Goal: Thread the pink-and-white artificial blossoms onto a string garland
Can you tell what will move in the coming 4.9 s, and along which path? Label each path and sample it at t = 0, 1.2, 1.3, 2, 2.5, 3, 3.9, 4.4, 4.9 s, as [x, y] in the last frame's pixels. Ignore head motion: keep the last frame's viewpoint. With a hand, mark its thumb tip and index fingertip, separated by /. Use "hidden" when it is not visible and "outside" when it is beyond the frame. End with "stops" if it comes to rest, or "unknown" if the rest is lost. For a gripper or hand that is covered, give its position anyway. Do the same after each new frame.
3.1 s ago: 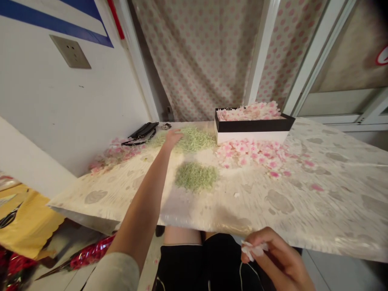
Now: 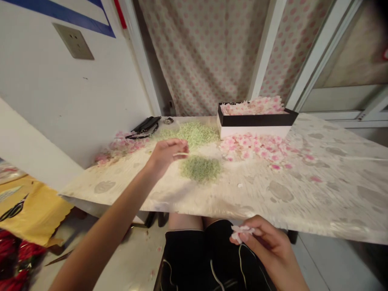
pink-and-white blossom: [242, 233] [253, 290] outside [246, 284] [247, 285] [247, 278] [210, 283] hidden hidden
thin pale green string stem: [180, 154] [225, 246] [228, 251] [239, 253] [236, 257] [238, 258] [202, 233] [222, 268] hidden
left hand: [187, 141]/[187, 144] [245, 268]/[238, 268] [245, 272]/[237, 272] [242, 260]/[239, 269] [243, 257]/[238, 266] [242, 257]/[238, 267] [205, 239]/[210, 252] [217, 249]/[221, 263] [218, 235]/[223, 253]
right hand: [239, 231]/[240, 232] [261, 278]/[250, 290] [262, 281]/outside [257, 280]/[245, 285] [260, 282]/[244, 282] [254, 272]/[245, 279] [221, 270]/outside [282, 175]/[278, 174] [269, 162]/[264, 157]

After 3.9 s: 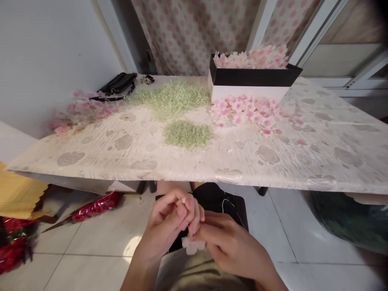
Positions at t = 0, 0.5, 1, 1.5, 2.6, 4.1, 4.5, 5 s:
thin pale green string stem: [185, 201] [206, 227] hidden hidden hidden hidden hidden hidden
pink-and-white blossom: hidden hidden [260, 129] [232, 184] [241, 157] [245, 185] [235, 186] [235, 188]
left hand: [189, 207]/[194, 218] [201, 212]/[205, 223] [203, 200]/[207, 213] [233, 178]/[227, 197] [232, 146]/[226, 153] [215, 176]/[240, 167] [240, 192]/[234, 198] [234, 193]/[220, 206]
right hand: [205, 229]/[192, 249] [270, 139]/[266, 139] [259, 127]/[254, 122] [238, 178]/[227, 164] [238, 147]/[249, 164] [251, 189]/[257, 189] [235, 186]/[237, 177] [241, 182]/[237, 171]

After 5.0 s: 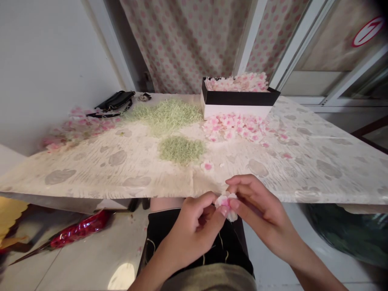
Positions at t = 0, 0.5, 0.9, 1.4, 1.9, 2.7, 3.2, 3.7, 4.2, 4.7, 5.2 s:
pink-and-white blossom: [227, 205] [224, 205] [208, 211] [188, 216] [188, 218] [195, 211] [203, 219] [219, 233] [223, 249] [229, 255] [231, 258]
left hand: [227, 210]/[213, 224] [222, 206]/[214, 223] [206, 210]/[202, 228] [189, 215]/[188, 228] [186, 216]/[186, 231] [193, 212]/[195, 225] [200, 225]/[208, 227] [201, 224]/[208, 227] [205, 240]/[214, 248] [206, 245]/[222, 255] [210, 244]/[226, 251]
right hand: [232, 199]/[228, 188] [229, 200]/[225, 188] [224, 180]/[219, 174] [200, 151]/[200, 148] [205, 146]/[205, 149] [201, 219]/[204, 224] [207, 221]/[210, 221] [214, 234]/[222, 236] [221, 235]/[218, 248] [233, 242]/[226, 258] [237, 247]/[237, 262]

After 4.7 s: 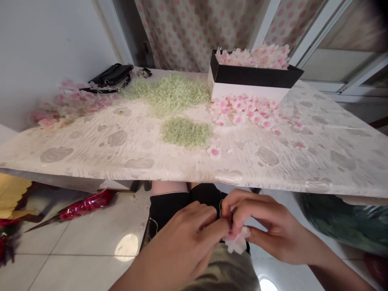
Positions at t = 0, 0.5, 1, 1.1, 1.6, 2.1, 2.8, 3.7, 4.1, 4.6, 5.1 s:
pink-and-white blossom: hidden hidden hidden hidden hidden hidden hidden hidden [203, 252] [218, 254] [243, 244]
thin pale green string stem: hidden hidden hidden hidden hidden hidden hidden hidden [205, 227] [211, 229] [227, 228]
pink-and-white blossom: [237, 240] [238, 242] [244, 228] [248, 224] [239, 210] [239, 224] [237, 241] [233, 231] [234, 219] stops
left hand: [212, 230]/[229, 239] [216, 228]/[232, 235] [214, 225]/[229, 227] [210, 223]/[225, 224] [205, 218]/[218, 215] [211, 217]/[219, 222] [210, 232]/[223, 237] [216, 226]/[229, 228] [207, 214]/[225, 219] [214, 221]/[220, 222] [224, 228]/[235, 229]
right hand: [241, 227]/[236, 244] [244, 232]/[247, 248] [247, 227]/[250, 234] [251, 222]/[252, 230] [238, 206]/[235, 209] [237, 224]/[239, 225] [235, 231]/[238, 246] [237, 223]/[235, 237] [230, 217]/[237, 220] [228, 219]/[235, 220] [226, 222]/[231, 221]

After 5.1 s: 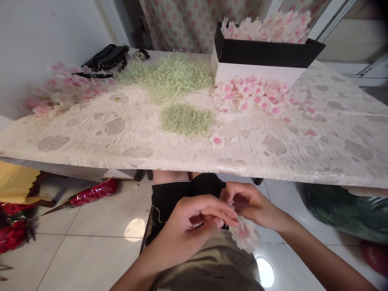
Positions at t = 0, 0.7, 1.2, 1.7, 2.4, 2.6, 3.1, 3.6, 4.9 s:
pink-and-white blossom: [244, 234] [202, 210] [223, 269] [163, 216] [185, 208] [211, 191] [210, 184] [211, 186] [210, 231]
thin pale green string stem: [228, 218] [209, 225] hidden hidden hidden hidden hidden hidden hidden
pink-and-white blossom: [233, 208] [217, 231] [223, 244] hidden hidden hidden hidden hidden hidden
pink-and-white blossom: hidden hidden hidden hidden [229, 126] [231, 151] [223, 147] [227, 152] [234, 185]
left hand: [225, 218]/[237, 220] [199, 208]/[202, 221] [195, 221]/[211, 238] [160, 178]/[173, 189] [201, 167]/[200, 170] [228, 153]/[222, 155] [220, 146]/[216, 157] [222, 150]/[218, 159] [235, 185]/[229, 199]
right hand: [226, 212]/[232, 211] [218, 229]/[218, 237] [221, 247]/[223, 258] [214, 109]/[215, 101] [231, 120]/[235, 133] [230, 144]/[230, 155] [240, 150]/[235, 136] [242, 147]/[240, 145] [237, 182]/[234, 166]

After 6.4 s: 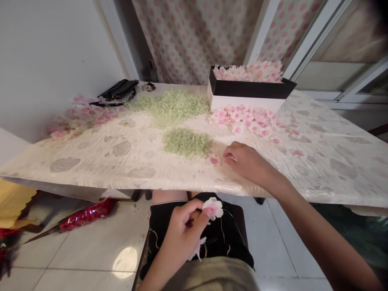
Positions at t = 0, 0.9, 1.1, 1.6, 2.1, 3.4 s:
right hand: [229, 156]/[224, 161] [214, 155]/[209, 161] [213, 155]/[209, 160] [214, 149]/[207, 153] [218, 149]/[219, 150] [219, 220]/[219, 222]

